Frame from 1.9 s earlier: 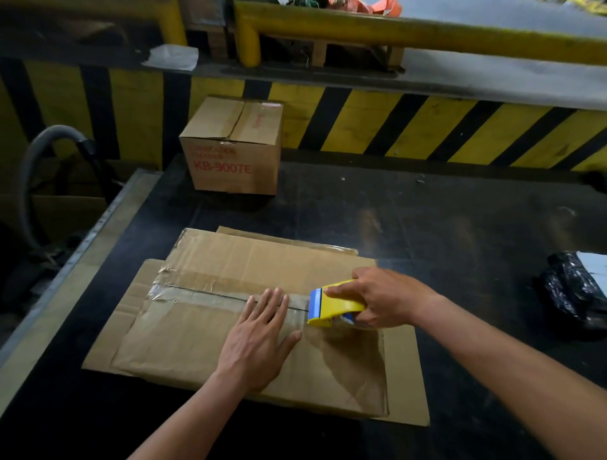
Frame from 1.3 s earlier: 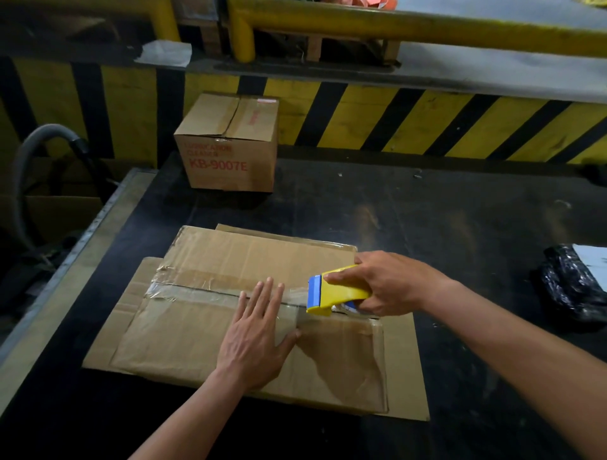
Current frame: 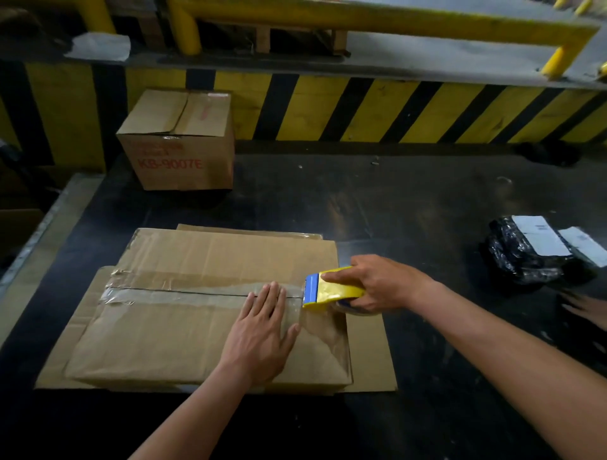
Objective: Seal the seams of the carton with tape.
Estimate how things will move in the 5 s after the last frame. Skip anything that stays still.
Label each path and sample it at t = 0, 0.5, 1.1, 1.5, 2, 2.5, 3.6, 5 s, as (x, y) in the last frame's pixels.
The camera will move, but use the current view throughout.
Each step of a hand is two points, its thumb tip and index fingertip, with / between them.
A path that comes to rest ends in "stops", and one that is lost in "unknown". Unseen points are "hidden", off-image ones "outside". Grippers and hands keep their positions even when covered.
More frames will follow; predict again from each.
yellow and blue tape dispenser: (332, 289) (355, 291) (377, 291) (379, 294) (384, 291) (398, 291) (376, 293) (324, 306)
left hand: (298, 321)/(282, 283) (318, 318)/(314, 281) (330, 323)/(317, 286) (346, 323)/(337, 286) (349, 322)/(343, 287) (348, 321)/(343, 286) (352, 321)/(345, 286) (278, 316)/(273, 277)
right hand: (339, 299)/(320, 270) (357, 301)/(339, 271) (386, 301)/(363, 271) (385, 304)/(365, 276) (393, 303)/(372, 272) (408, 303)/(384, 273) (376, 294)/(356, 282) (318, 317)/(337, 286)

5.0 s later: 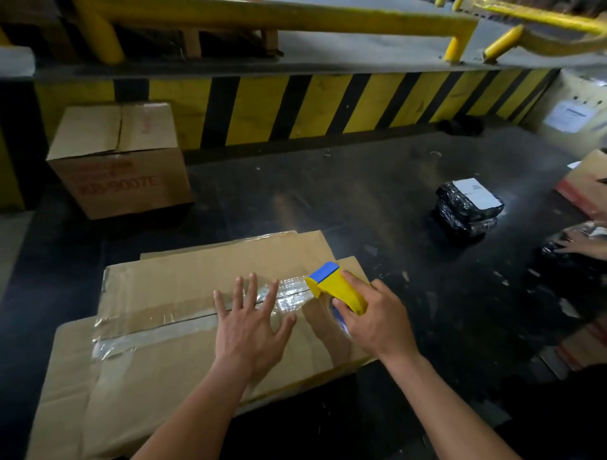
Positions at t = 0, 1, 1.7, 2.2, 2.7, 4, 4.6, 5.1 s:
yellow and blue tape dispenser: (338, 289) (354, 280) (344, 278) (334, 259) stops
left hand: (293, 311)/(276, 276) (325, 257)/(333, 262) (307, 268)/(317, 273) (307, 237)/(311, 251) (315, 235)/(315, 236) (308, 227)/(307, 229) (311, 231)/(310, 234) (311, 236)/(306, 234)
right hand: (335, 300)/(344, 268) (354, 294)/(361, 255) (345, 294)/(352, 253) (332, 274)/(342, 235) (328, 269)/(343, 237) (324, 262)/(340, 236) stops

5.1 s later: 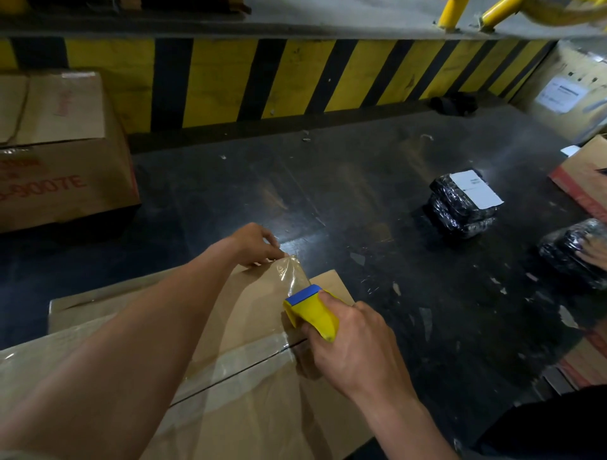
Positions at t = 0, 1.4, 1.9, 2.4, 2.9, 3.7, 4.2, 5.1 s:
yellow and blue tape dispenser: (314, 311) (343, 378) (378, 422) (368, 427) outside outside outside outside
left hand: (286, 256)/(279, 253) (297, 290)/(297, 278) (310, 326)/(312, 294) (334, 351)/(328, 323) (333, 347)/(337, 310) (340, 356)/(329, 304) (358, 380)/(349, 322) (381, 414)/(360, 340)
right hand: (303, 318)/(318, 280) (333, 383)/(352, 333) (371, 436)/(385, 372) (359, 435)/(376, 377) outside/(416, 424) outside/(406, 425) outside/(419, 442) outside

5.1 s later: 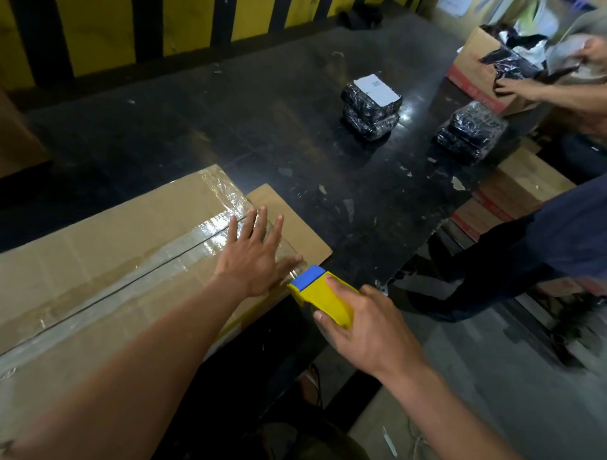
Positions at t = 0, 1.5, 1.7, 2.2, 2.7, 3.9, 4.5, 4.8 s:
yellow and blue tape dispenser: (322, 295) (330, 247) (274, 237) (38, 326) (47, 338) outside outside outside
large flat brown carton: (119, 289) (133, 282) (124, 296) (124, 296) (133, 298) (160, 284) stops
left hand: (299, 253)/(280, 212) (276, 226)/(251, 200) (205, 255)/(188, 238) outside (21, 382)/outside outside outside outside
right hand: (318, 310)/(330, 266) (328, 256)/(321, 229) (271, 251)/(265, 209) (18, 347)/(35, 284) (29, 360)/(41, 300) outside outside outside

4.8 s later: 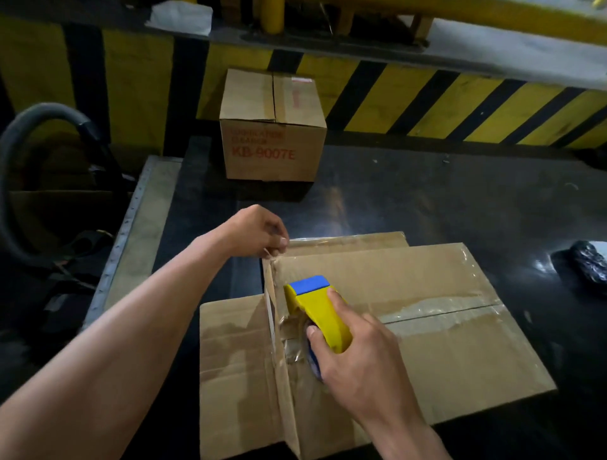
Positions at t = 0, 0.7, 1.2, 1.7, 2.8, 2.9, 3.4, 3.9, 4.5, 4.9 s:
yellow and blue tape dispenser: (320, 311) (301, 307) (301, 306) (301, 307) (298, 307) (297, 308) (309, 342) (314, 367) (319, 371) (312, 376)
left hand: (282, 243)/(283, 245) (289, 249)/(290, 249) (288, 251)/(288, 250) (287, 250)/(288, 249) (290, 251)/(289, 254) (290, 262)/(292, 259) (289, 272)/(292, 263) (304, 285)/(300, 278) (283, 279)/(296, 263) (291, 291)/(294, 279)
right hand: (310, 324)/(333, 277) (288, 318)/(313, 275) (289, 315)/(315, 273) (289, 315)/(315, 273) (287, 308)/(314, 272) (287, 309)/(314, 272) (299, 347)/(327, 299) (302, 373)/(326, 337) (307, 374)/(333, 327) (300, 385)/(325, 346)

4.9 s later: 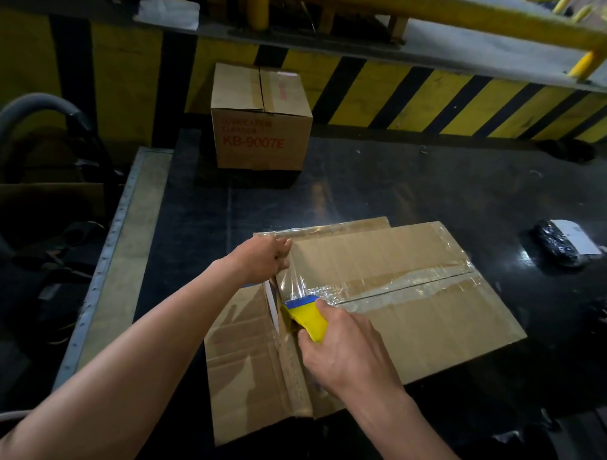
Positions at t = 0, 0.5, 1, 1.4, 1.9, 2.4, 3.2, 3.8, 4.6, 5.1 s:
yellow and blue tape dispenser: (308, 317) (308, 316) (314, 345) (322, 346) (329, 384) (342, 393) (350, 427) (354, 453) outside (353, 450)
left hand: (286, 258)/(288, 249) (298, 269)/(290, 237) (298, 264)/(291, 235) (315, 282)/(300, 246) (320, 287)/(303, 241) (331, 310)/(312, 264) (340, 327)/(316, 274) (346, 328)/(320, 271) (350, 356)/(327, 282) (349, 357)/(326, 282)
right hand: (299, 321)/(318, 294) (297, 321)/(317, 295) (305, 348)/(322, 318) (315, 355)/(333, 312) (320, 392)/(337, 346) (337, 408)/(358, 348) (341, 447)/(367, 384) outside/(370, 410) outside/(378, 425) (350, 450)/(354, 440)

